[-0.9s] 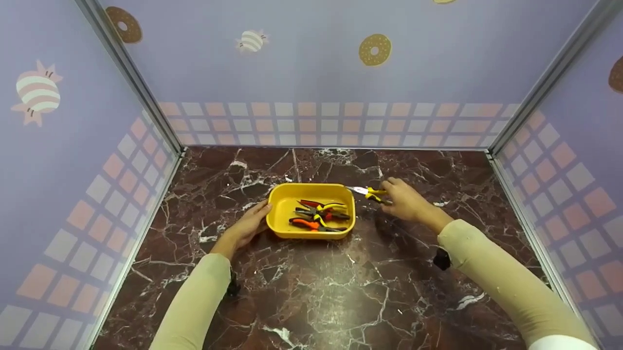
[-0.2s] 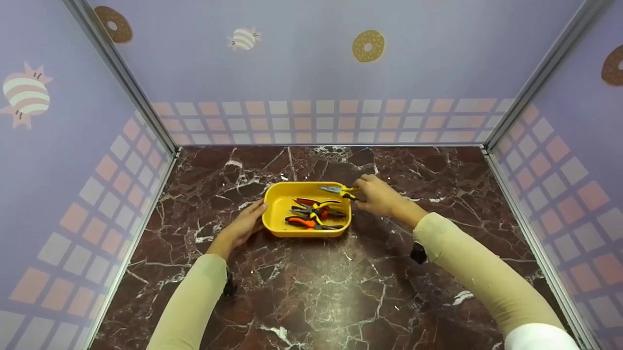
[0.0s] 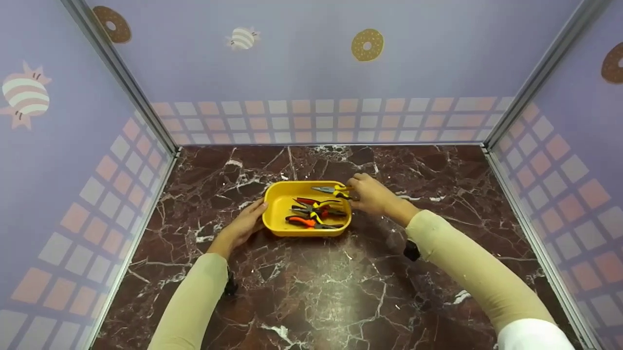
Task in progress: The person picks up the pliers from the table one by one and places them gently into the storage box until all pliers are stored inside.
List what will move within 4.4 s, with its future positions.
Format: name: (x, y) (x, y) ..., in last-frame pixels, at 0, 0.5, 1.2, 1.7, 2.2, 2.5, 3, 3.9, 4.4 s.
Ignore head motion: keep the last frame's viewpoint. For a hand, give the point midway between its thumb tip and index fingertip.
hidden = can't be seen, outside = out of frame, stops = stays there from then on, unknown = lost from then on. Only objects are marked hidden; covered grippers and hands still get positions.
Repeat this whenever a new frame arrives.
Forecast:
yellow and black long-nose pliers: (335, 192) (320, 192) (312, 196) stops
right hand: (344, 192) (329, 190) (320, 195) (323, 197) (323, 198) (324, 199) (323, 200) (328, 203) (333, 206)

